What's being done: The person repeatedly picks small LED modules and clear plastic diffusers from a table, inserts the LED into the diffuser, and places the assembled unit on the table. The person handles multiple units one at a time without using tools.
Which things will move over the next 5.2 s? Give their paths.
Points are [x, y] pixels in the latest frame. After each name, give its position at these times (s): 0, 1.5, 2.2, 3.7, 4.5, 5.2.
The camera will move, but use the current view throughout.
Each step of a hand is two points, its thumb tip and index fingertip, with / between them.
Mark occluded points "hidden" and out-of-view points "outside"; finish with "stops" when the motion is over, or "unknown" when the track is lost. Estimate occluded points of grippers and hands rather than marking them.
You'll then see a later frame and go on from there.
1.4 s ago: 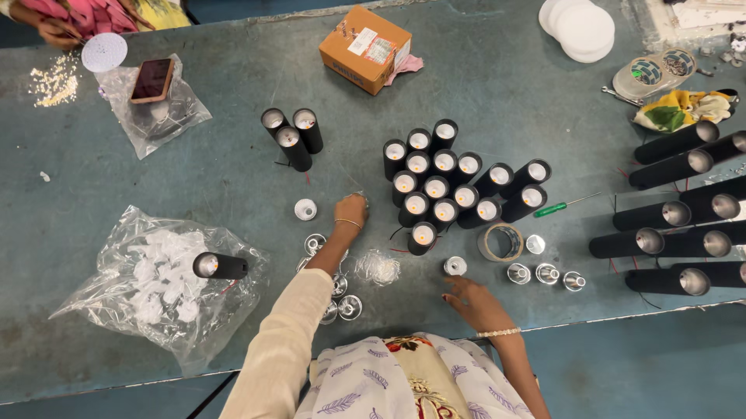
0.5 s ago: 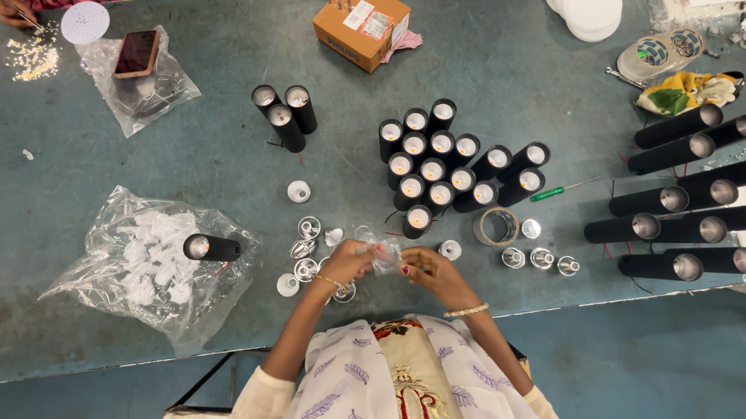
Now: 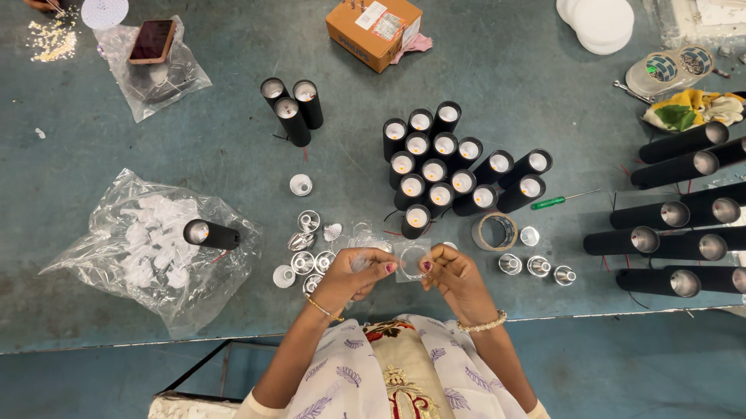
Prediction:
clear round plastic diffuser: [413, 262] [404, 270] [402, 272] [412, 277] [396, 286] [397, 285]
left hand: [391, 266]/[398, 266] [405, 271]/[406, 269] [411, 274]/[406, 271] [391, 289]/[395, 285] [400, 288]/[397, 278] [405, 288]/[402, 281]
right hand: [429, 263]/[426, 266] [422, 275]/[414, 265] [414, 289]/[408, 260] [422, 277]/[413, 262] [412, 282]/[406, 272] [413, 276]/[409, 270]

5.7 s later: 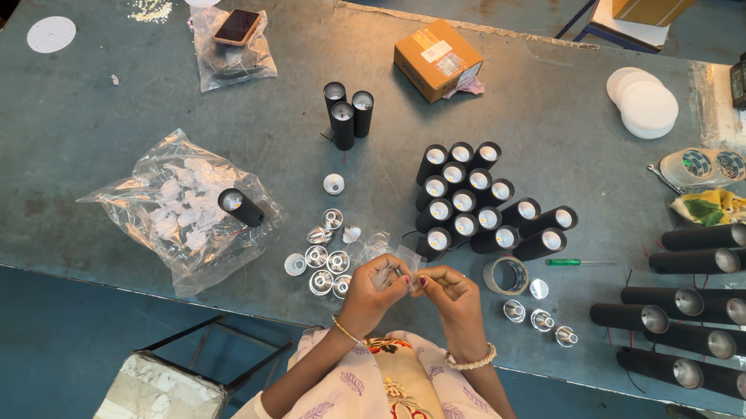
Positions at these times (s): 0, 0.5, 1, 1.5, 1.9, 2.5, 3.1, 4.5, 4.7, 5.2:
clear round plastic diffuser: [404, 267] [414, 268] [443, 277] [452, 262] [421, 264] [417, 280] [464, 260] [484, 277] [459, 278] [445, 286]
clear plastic film piece: hidden [388, 263] [379, 255] [242, 261] [188, 259] [166, 243] hidden hidden hidden hidden
left hand: [409, 279]/[410, 276] [394, 267]/[397, 266] [379, 240]/[381, 244] [242, 254]/[250, 251] [177, 246]/[177, 240] [170, 231]/[155, 227] [203, 260]/[184, 236] [451, 295]/[456, 271] [452, 298]/[452, 260] [438, 304]/[443, 289]
right hand: [424, 280]/[415, 276] [437, 278]/[429, 275] [464, 287]/[457, 285] [473, 271]/[465, 271] [442, 272]/[434, 273] [437, 291]/[429, 289] [483, 273]/[477, 272] [489, 292]/[493, 287] [466, 299]/[470, 288] [473, 294]/[465, 271]

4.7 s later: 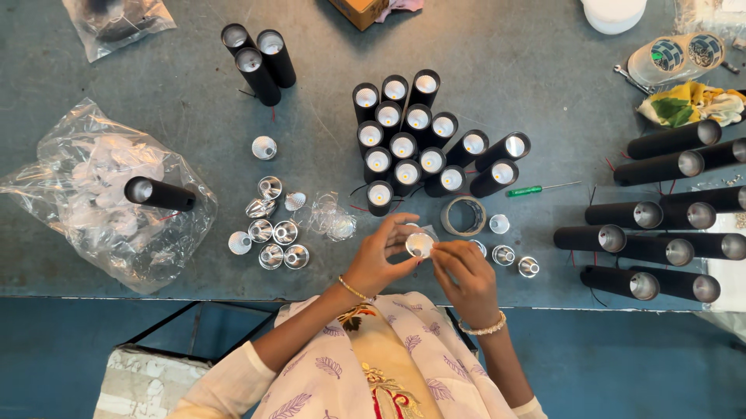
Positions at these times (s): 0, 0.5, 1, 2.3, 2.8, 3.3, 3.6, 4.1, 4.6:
clear round plastic diffuser: [423, 241] [406, 256] [404, 255] [402, 260] [396, 264] [398, 259] [393, 267] [403, 258] [398, 254]
small silver reflector cone: [418, 244] [408, 255] [406, 253] [398, 258] [393, 262] [396, 257] [391, 265] [402, 256] [398, 253]
left hand: [420, 262]/[416, 221] [402, 277]/[404, 259] [397, 261]/[396, 233] [390, 257]/[398, 241] [386, 260]/[402, 245] [388, 259]/[400, 244] [382, 265]/[396, 250] [395, 259]/[402, 242] [389, 255]/[402, 240]
right hand: [435, 261]/[436, 250] [437, 260]/[427, 234] [415, 260]/[403, 236] [402, 260]/[394, 239] [400, 268]/[390, 247] [398, 260]/[390, 242] [397, 270]/[388, 248] [404, 258]/[395, 240] [402, 261]/[392, 241]

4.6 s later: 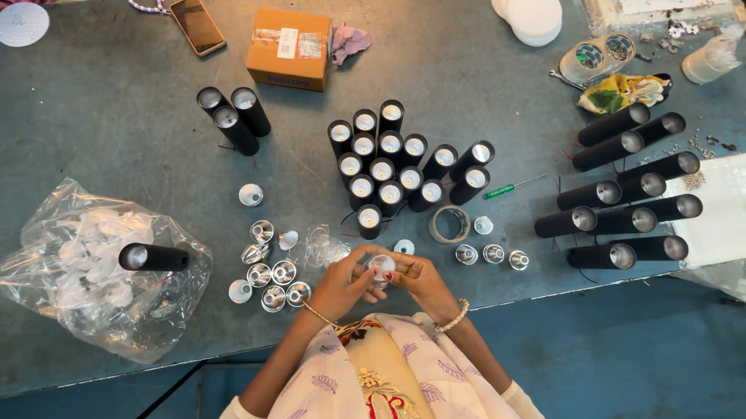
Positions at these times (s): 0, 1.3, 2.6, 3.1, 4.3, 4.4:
clear round plastic diffuser: [381, 268] [444, 233] [473, 232] stops
small silver reflector cone: [381, 268] [444, 233] [472, 231] stops
clear round plastic diffuser: hidden hidden hidden [365, 264] [366, 283] [364, 278]
left hand: [373, 271]/[383, 255] [373, 245]/[379, 256] [324, 232]/[321, 233] [362, 265]/[367, 272] [361, 288]/[364, 288] [362, 284]/[364, 282]
right hand: [387, 275]/[375, 257] [448, 237]/[445, 223] [497, 226]/[501, 218] [382, 267]/[378, 256] [376, 283]/[375, 260] [374, 278]/[373, 261]

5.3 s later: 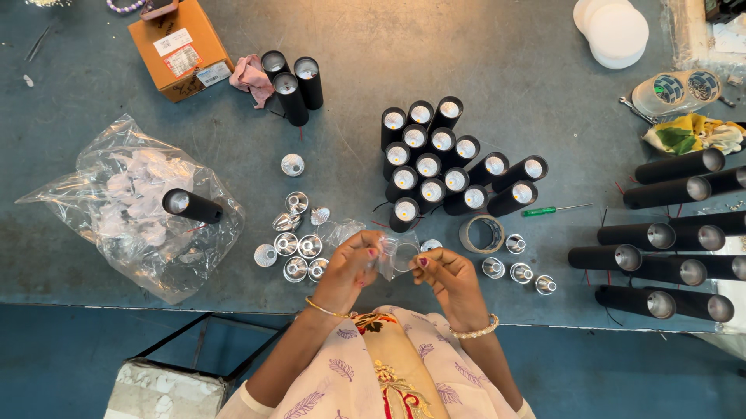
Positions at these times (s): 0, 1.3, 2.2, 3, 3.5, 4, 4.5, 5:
clear round plastic diffuser: [402, 256] [466, 237] [422, 267] [420, 256] [404, 264] [402, 265] stops
small silver reflector cone: [430, 247] [436, 257] [422, 267] [423, 256] [404, 263] [402, 265] stops
clear plastic film piece: [382, 256] [419, 255] [395, 271] [367, 257] [375, 264] [367, 266] [369, 271] hidden
left hand: [374, 252]/[379, 249] [436, 270]/[431, 247] [424, 286]/[421, 250] [394, 264]/[396, 231] [400, 265]/[410, 249] [396, 261]/[408, 249] [394, 271]/[403, 257] [394, 274]/[402, 254]
right hand: [426, 260]/[417, 262] [477, 251]/[478, 245] [441, 283]/[433, 274] [424, 263]/[419, 240] [412, 260]/[398, 248] [412, 266]/[400, 254] [411, 272]/[398, 261] [409, 271]/[396, 256]

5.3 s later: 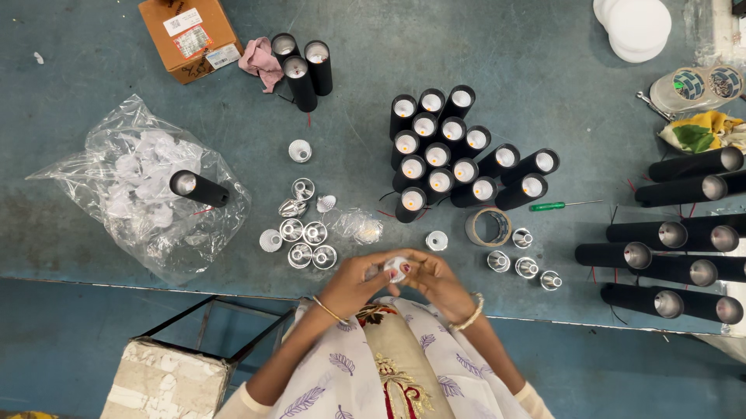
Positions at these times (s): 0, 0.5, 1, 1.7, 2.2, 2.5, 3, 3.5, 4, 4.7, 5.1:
clear round plastic diffuser: [396, 269] [401, 267] [399, 265] [394, 273] [401, 261] [402, 257] [405, 263] [398, 276] [403, 277] [415, 257] [460, 252]
small silver reflector cone: [396, 269] [401, 267] [399, 265] [394, 273] [401, 261] [402, 257] [405, 263] [398, 276] [403, 277] [415, 257] [460, 252]
clear plastic film piece: hidden hidden hidden hidden [374, 267] hidden hidden hidden hidden hidden [415, 256]
left hand: [393, 275]/[405, 252] [390, 279]/[404, 241] [391, 272]/[404, 247] [388, 272]/[404, 257] [395, 272]/[398, 248] [393, 257]/[400, 238] [395, 267]/[397, 248] [390, 278]/[406, 260] [393, 277]/[412, 261] [410, 253]/[416, 242] [413, 243]/[414, 253]
right hand: [406, 269]/[391, 255] [404, 268]/[394, 253] [402, 267]/[389, 256] [398, 267]/[383, 258] [406, 259]/[393, 247] [412, 258]/[394, 245] [411, 266]/[408, 252] [404, 280]/[390, 260] [404, 277]/[393, 264] [425, 262]/[410, 251] [462, 258]/[471, 248]

